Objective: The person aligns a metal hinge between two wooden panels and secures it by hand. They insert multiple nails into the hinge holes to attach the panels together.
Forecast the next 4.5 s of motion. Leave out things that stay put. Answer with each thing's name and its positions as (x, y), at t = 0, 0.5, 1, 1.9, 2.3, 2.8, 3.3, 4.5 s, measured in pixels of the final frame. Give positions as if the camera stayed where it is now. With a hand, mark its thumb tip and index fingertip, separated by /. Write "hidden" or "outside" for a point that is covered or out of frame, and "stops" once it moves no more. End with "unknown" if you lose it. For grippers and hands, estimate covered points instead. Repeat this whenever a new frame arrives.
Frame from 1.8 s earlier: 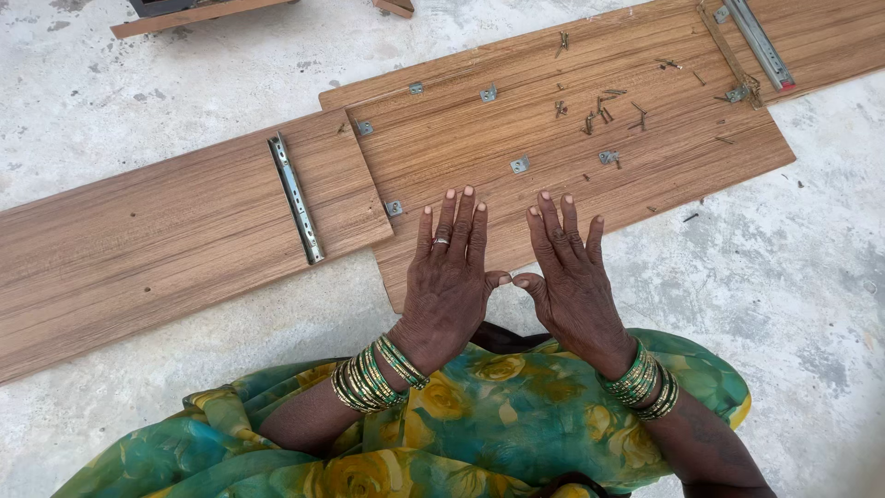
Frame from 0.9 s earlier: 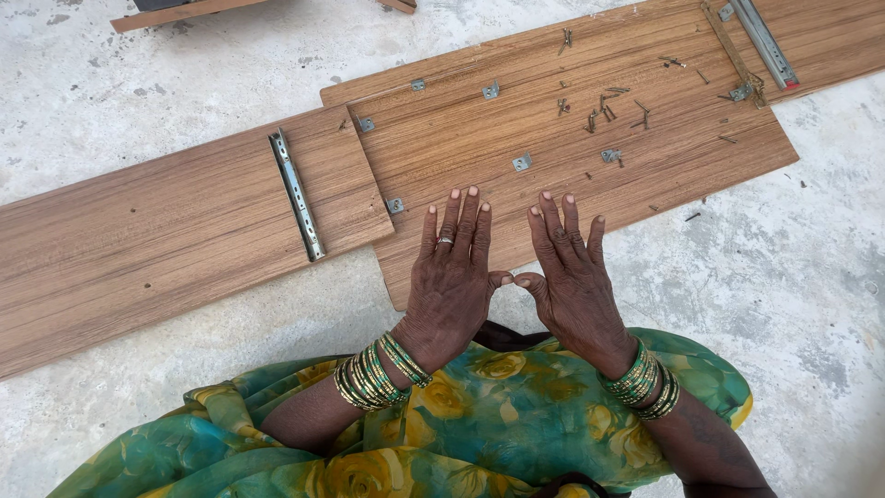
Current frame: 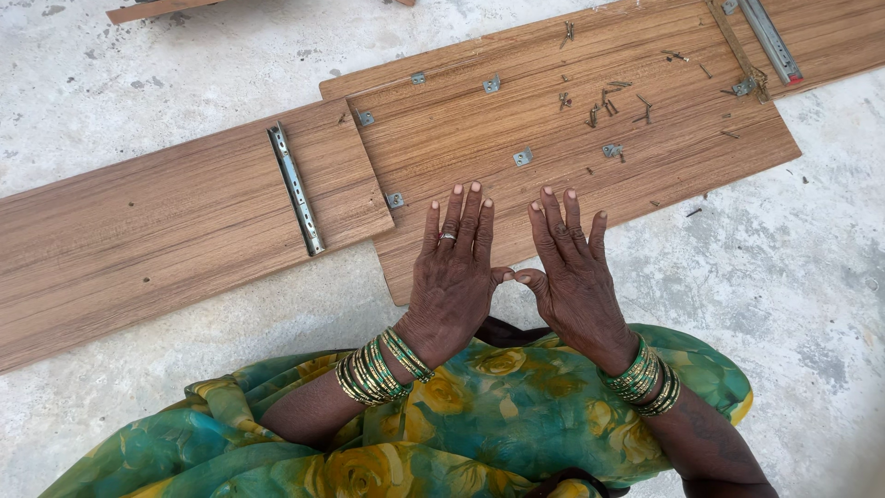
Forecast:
wooden panel with metal drawer slide: (173, 232) (173, 232) (173, 232) (173, 232) (169, 201) (172, 189) (174, 187) (128, 100)
left hand: (516, 273)/(486, 202) (491, 266)/(469, 209) (393, 281)/(382, 272) (235, 271)/(242, 277) (176, 279)/(188, 272) (173, 272)/(183, 266) (179, 270)/(185, 266) (180, 181)/(136, 182)
right hand: (515, 275)/(536, 207) (495, 277)/(495, 208) (399, 271)/(398, 250) (373, 247)/(368, 206) (375, 240)/(366, 201) (387, 235)/(391, 194) (388, 230)/(385, 187) (378, 227)/(383, 186)

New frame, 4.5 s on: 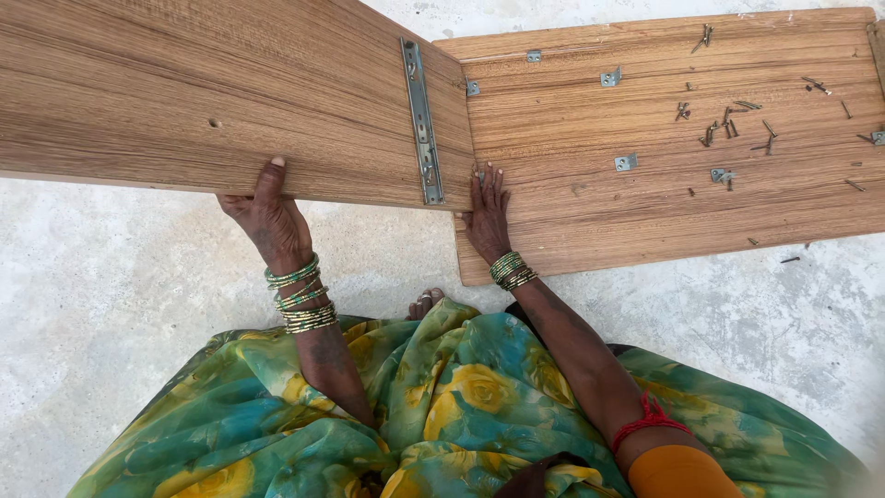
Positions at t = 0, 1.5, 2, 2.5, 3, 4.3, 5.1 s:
wooden panel with metal drawer slide: (235, 90) (437, 53) (473, 69) (488, 78) (492, 84) outside outside
left hand: (276, 166)/(236, 158) (455, 90)/(392, 29) (489, 91)/(442, 19) (505, 91)/(464, 26) (507, 97)/(465, 35) (457, 63)/(430, 60) (459, 65)/(422, 10)
right hand: (461, 212)/(476, 172) (464, 215)/(472, 178) (459, 214)/(467, 186) (461, 220)/(467, 191) (464, 229)/(473, 194) (447, 174)/(476, 99) (422, 167)/(445, 122)

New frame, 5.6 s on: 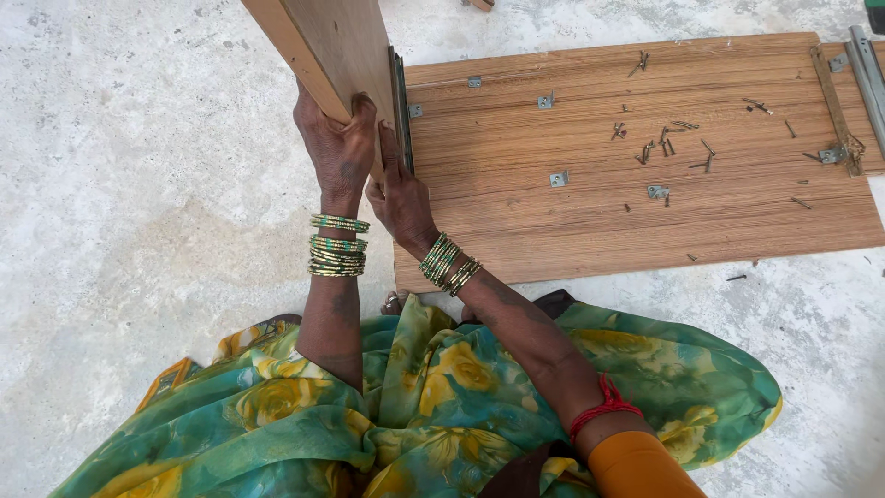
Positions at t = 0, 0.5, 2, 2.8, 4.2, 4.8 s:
wooden panel with metal drawer slide: (339, 62) (323, 54) (334, 83) (338, 78) (356, 87) (346, 86)
left hand: (363, 94)/(339, 71) (358, 96)/(324, 71) (351, 90)/(286, 65) (360, 87)/(300, 56) (374, 84)/(353, 74) (371, 87)/(336, 69)
right hand: (373, 181)/(391, 128) (375, 175)/(392, 118) (433, 215)/(426, 189) (427, 205)/(425, 186) (418, 217)/(416, 184) (404, 230)/(420, 190)

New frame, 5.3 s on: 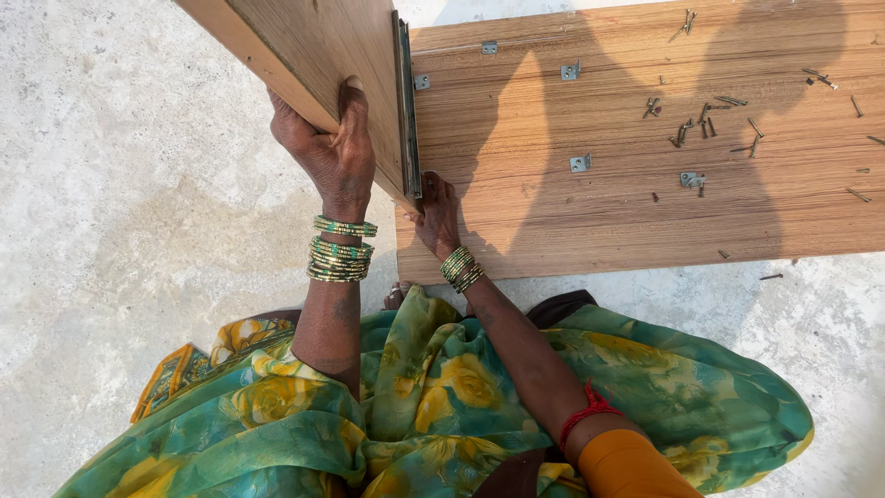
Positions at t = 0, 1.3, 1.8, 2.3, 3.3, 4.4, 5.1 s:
wooden panel with metal drawer slide: (318, 58) (293, 36) (278, 20) outside (319, 43) (311, 48) (313, 48)
small metal screw: (650, 108) (650, 108) (650, 108) (672, 87) (453, 160) (440, 155) (441, 157)
left hand: (354, 83)/(313, 65) (349, 87)/(311, 64) (350, 94)/(294, 74) (369, 94)/(321, 84) (353, 90)/(291, 72) (366, 92)/(317, 79) (369, 97)/(318, 81)
right hand: (406, 217)/(420, 173) (429, 203)/(434, 167) (632, 131)/(628, 126) (670, 102)/(670, 94) (450, 166)/(446, 166) (434, 164)/(433, 162) (435, 163)/(435, 163)

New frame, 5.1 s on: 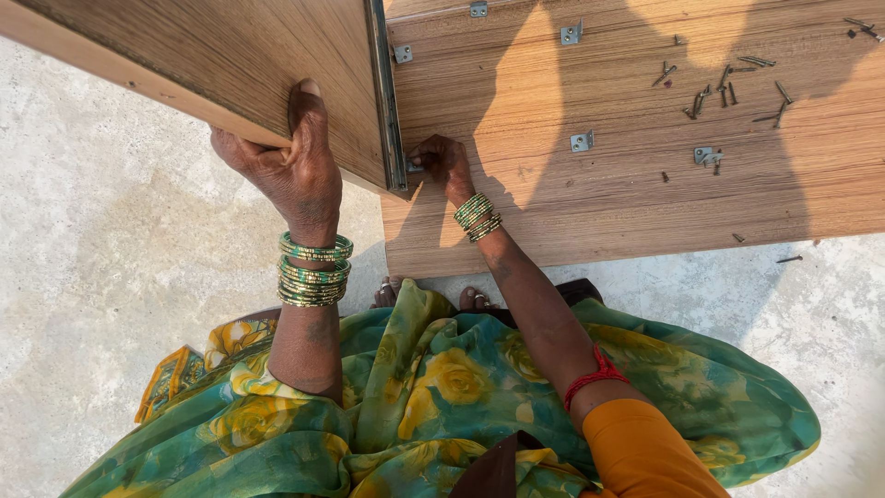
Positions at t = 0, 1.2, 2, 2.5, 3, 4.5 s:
wooden panel with metal drawer slide: (235, 58) (227, 68) (224, 69) (270, 57) (295, 66) (265, 60)
left hand: (315, 107)/(249, 97) (306, 110)/(234, 103) (311, 114)/(242, 105) (337, 144)/(276, 127) (361, 170)/(289, 159) (429, 234)/(396, 211)

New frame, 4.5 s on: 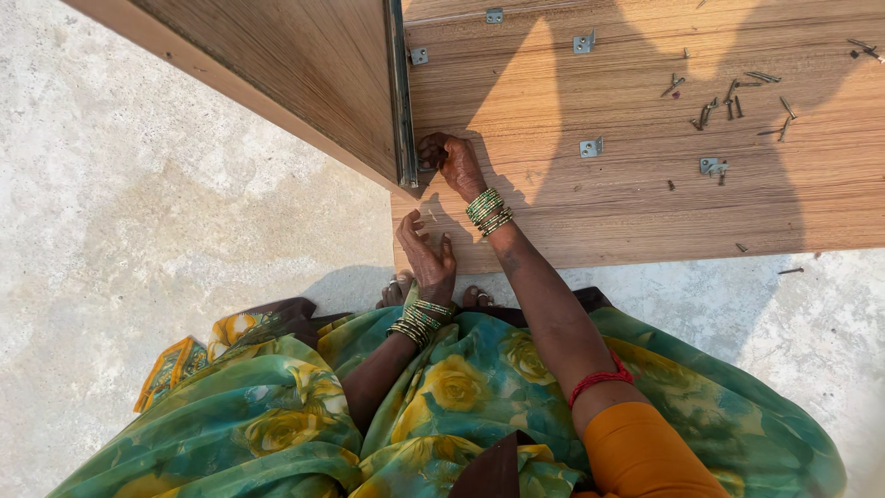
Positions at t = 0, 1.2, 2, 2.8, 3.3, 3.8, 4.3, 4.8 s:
wooden panel with metal drawer slide: (290, 58) (266, 65) (264, 56) (321, 59) stops
left hand: (444, 231)/(413, 207) (425, 191)/(406, 187) (449, 210)/(439, 187) (448, 206)/(432, 180) (450, 207)/(431, 180) (447, 201)/(425, 169) (449, 198)/(416, 158) (457, 199)/(421, 159)
right hand: (443, 140)/(429, 143) (448, 132)/(433, 138) (460, 122)/(435, 131) (437, 146)/(437, 123) (429, 154)/(437, 122) (458, 144)/(456, 121) (674, 139)/(669, 138) (763, 174)/(766, 167)

